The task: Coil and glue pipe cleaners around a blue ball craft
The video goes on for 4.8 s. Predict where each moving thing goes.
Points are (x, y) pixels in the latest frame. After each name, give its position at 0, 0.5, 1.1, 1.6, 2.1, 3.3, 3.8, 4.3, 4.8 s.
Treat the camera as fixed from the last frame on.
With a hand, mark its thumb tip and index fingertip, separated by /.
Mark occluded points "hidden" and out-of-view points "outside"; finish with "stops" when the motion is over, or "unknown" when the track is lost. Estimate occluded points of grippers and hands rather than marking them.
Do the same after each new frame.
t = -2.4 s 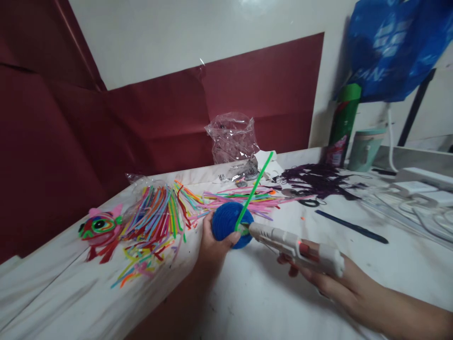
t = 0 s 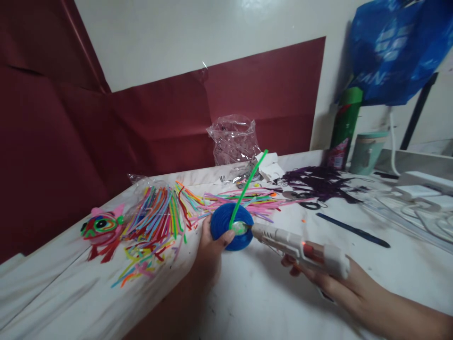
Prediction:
green pipe cleaner: (246, 189) (246, 190) (250, 191) (251, 192) (257, 194) (241, 189) (246, 190) (243, 186) (244, 186)
left hand: (232, 229)/(217, 213) (234, 230)/(219, 213) (235, 231)/(217, 215) (238, 233)/(219, 215) (241, 234)/(224, 216) (231, 228)/(219, 214) stops
right hand: (300, 265)/(289, 266) (298, 265)/(288, 267) (300, 270)/(290, 273) (299, 271)/(288, 272) (297, 276)/(290, 277) (298, 272)/(293, 276) (303, 271)/(300, 277) stops

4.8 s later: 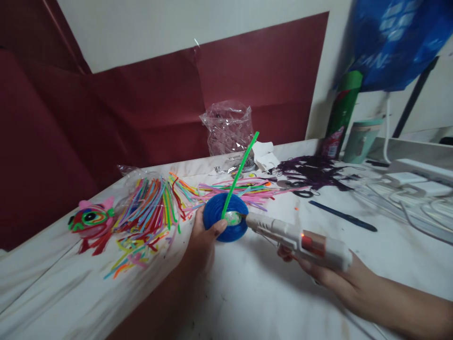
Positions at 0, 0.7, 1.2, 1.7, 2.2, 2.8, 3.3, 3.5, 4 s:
green pipe cleaner: (238, 175) (231, 172) (230, 171) (234, 174) (243, 177) (244, 179) (247, 179) (243, 176) (252, 180)

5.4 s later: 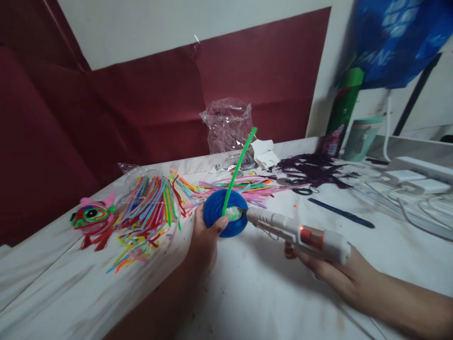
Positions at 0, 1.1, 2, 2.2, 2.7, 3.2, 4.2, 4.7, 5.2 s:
blue ball craft: (226, 212) (229, 216) (229, 217) (227, 215) (221, 212) (215, 210) (227, 213) stops
white hot glue gun: (298, 233) (294, 242) (295, 238) (297, 236) (285, 218) (273, 259) stops
green pipe cleaner: (236, 170) (245, 176) (248, 177) (242, 173) (227, 169) (228, 169) (245, 219) stops
left hand: (226, 215)/(211, 201) (232, 219)/(214, 202) (232, 219)/(215, 202) (229, 217)/(214, 202) (218, 210)/(206, 199) (216, 211)/(200, 197) (232, 222)/(209, 198) (232, 222)/(212, 201) (230, 218)/(211, 200)
right hand: (296, 250)/(292, 258) (292, 259)/(289, 264) (294, 254)/(289, 262) (295, 253)/(290, 261) (288, 232)/(289, 237) (282, 250)/(269, 239) (249, 218)/(253, 227) stops

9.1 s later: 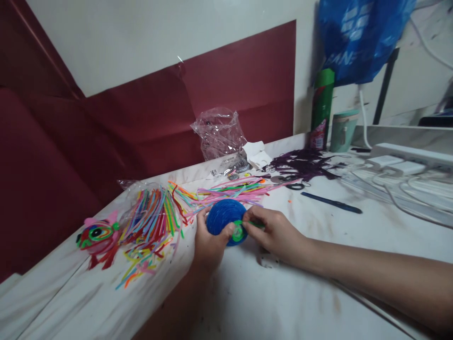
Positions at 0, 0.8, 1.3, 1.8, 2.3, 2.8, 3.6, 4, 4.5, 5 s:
blue ball craft: (227, 222) (229, 222) (230, 221) (232, 220) (230, 224) (229, 222) (229, 222) (229, 225) (222, 219) (209, 214)
green pipe cleaner: (243, 225) (243, 226) (245, 223) (247, 221) (244, 227) (243, 226) (244, 224) (244, 226) (240, 197) (225, 192)
left hand: (230, 223)/(212, 209) (234, 224)/(212, 210) (223, 217)/(214, 210) (234, 224)/(218, 208) (234, 226)/(215, 210) (231, 222)/(212, 210) (229, 221)/(213, 211) (232, 224)/(214, 213) (217, 214)/(210, 209) (203, 211)/(200, 208)
right hand: (246, 224)/(248, 229) (247, 227)/(249, 233) (249, 223)/(250, 228) (250, 221)/(251, 225) (247, 228)/(247, 232) (247, 227)/(248, 234) (249, 224)/(250, 229) (248, 223)/(247, 229) (254, 214)/(248, 215) (285, 257)/(283, 248)

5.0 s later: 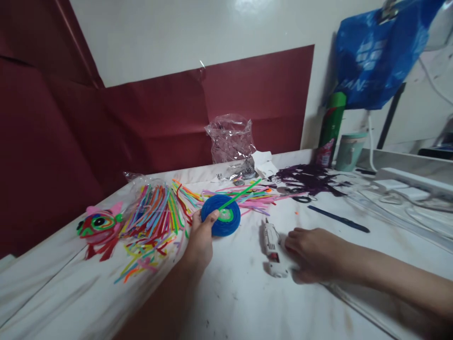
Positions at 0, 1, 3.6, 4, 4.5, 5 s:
blue ball craft: (221, 214) (234, 220) stops
white hot glue gun: (274, 251) (295, 241) (300, 241) stops
green pipe cleaner: (239, 195) (258, 204) stops
left hand: (217, 210)/(210, 207) (233, 217)/(221, 208) stops
right hand: (294, 267)/(292, 257) (295, 256)/(296, 263) stops

